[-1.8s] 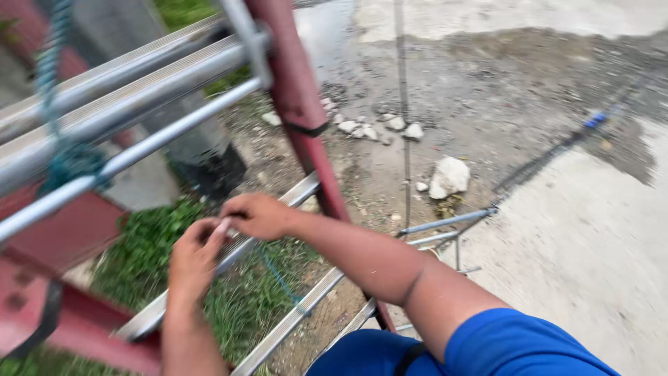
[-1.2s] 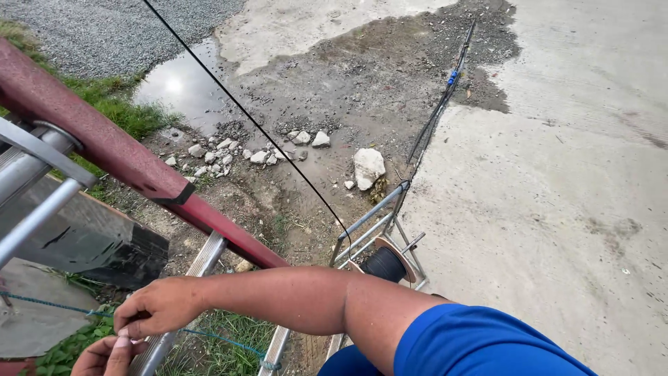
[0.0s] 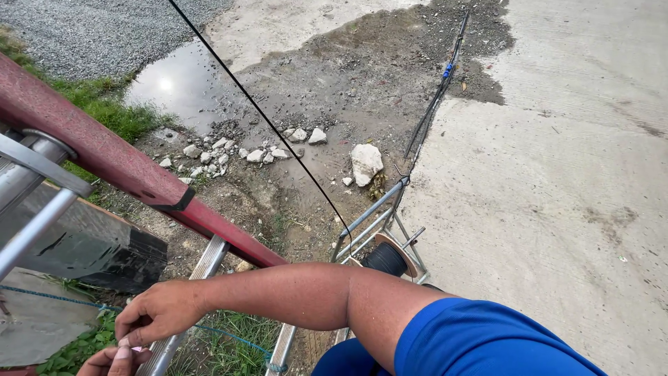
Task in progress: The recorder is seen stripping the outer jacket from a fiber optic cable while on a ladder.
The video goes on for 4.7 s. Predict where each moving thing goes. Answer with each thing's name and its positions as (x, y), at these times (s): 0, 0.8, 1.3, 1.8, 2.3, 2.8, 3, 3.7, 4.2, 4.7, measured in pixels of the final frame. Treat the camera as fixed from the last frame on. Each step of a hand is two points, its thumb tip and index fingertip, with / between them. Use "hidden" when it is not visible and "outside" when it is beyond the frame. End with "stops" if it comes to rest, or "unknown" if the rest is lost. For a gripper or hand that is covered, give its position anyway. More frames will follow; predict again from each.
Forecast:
left hand: (121, 348)/(125, 354) (119, 351)/(117, 360) (118, 351)/(116, 359) (118, 351)/(117, 360) (118, 351)/(116, 359) (116, 352)/(115, 362) (116, 352)/(114, 363) (116, 351)/(116, 362) (114, 353)/(113, 362) (118, 347)/(120, 359)

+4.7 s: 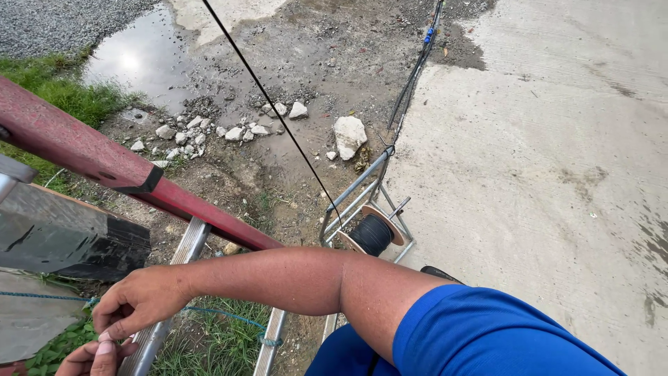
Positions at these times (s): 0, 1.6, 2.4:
right hand: (107, 340)/(106, 337) (105, 352)/(102, 354) (109, 350)/(104, 348)

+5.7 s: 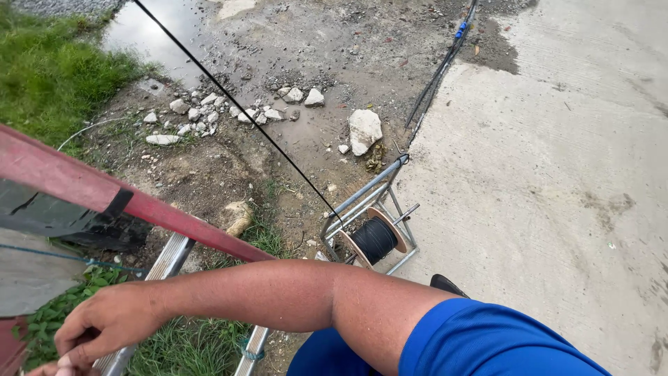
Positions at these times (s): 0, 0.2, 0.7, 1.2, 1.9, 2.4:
short thin wire piece: hidden (85, 335) (81, 324) (97, 311) (105, 311) (103, 326)
left hand: (58, 348)/(65, 348) (78, 345)/(82, 342) (77, 333)/(83, 332) (96, 320)/(99, 316) (105, 316)/(108, 314) (110, 331)/(113, 324)
right hand: (81, 359)/(90, 356) (90, 350)/(89, 345) (86, 323)/(87, 322) (98, 309)/(99, 306) (107, 306)/(110, 302) (105, 324)/(100, 316)

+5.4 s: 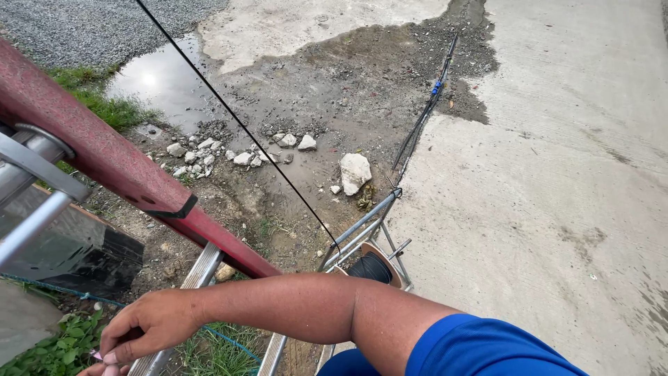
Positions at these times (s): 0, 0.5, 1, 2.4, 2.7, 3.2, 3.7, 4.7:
short thin wire piece: hidden hidden (118, 363) (135, 346) (136, 339) (142, 329) (144, 326) (148, 325)
right hand: (115, 361)/(110, 361) (117, 362)/(107, 362) (118, 358)/(110, 359) (139, 351)/(135, 348) (137, 338)/(139, 336) (144, 326)/(146, 325) (147, 323)/(144, 322) (148, 319)/(142, 317)

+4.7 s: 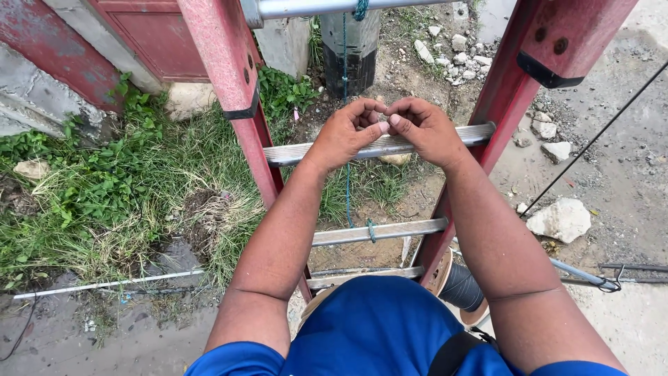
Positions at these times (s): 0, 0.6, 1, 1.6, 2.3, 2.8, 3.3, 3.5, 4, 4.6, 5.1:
short thin wire piece: (387, 121) (392, 119) (471, 196) (475, 280) (462, 278) (456, 275) (455, 270) (455, 271) (460, 272) stops
left hand: (387, 128)/(386, 111) (393, 131)/(394, 119) (462, 198)/(461, 190) (454, 281)/(467, 274) (439, 274)/(453, 268) (433, 268)/(447, 262) (432, 266)/(444, 260) stops
right hand: (392, 118)/(388, 114) (393, 123)/(391, 116) (469, 204)/(474, 195) (487, 293)/(490, 282) (474, 293)/(478, 281) (470, 288)/(472, 276) (466, 281)/(467, 270) (466, 280)/(468, 269) (466, 280)/(466, 269) (461, 280)/(465, 270) (459, 279)/(462, 269)

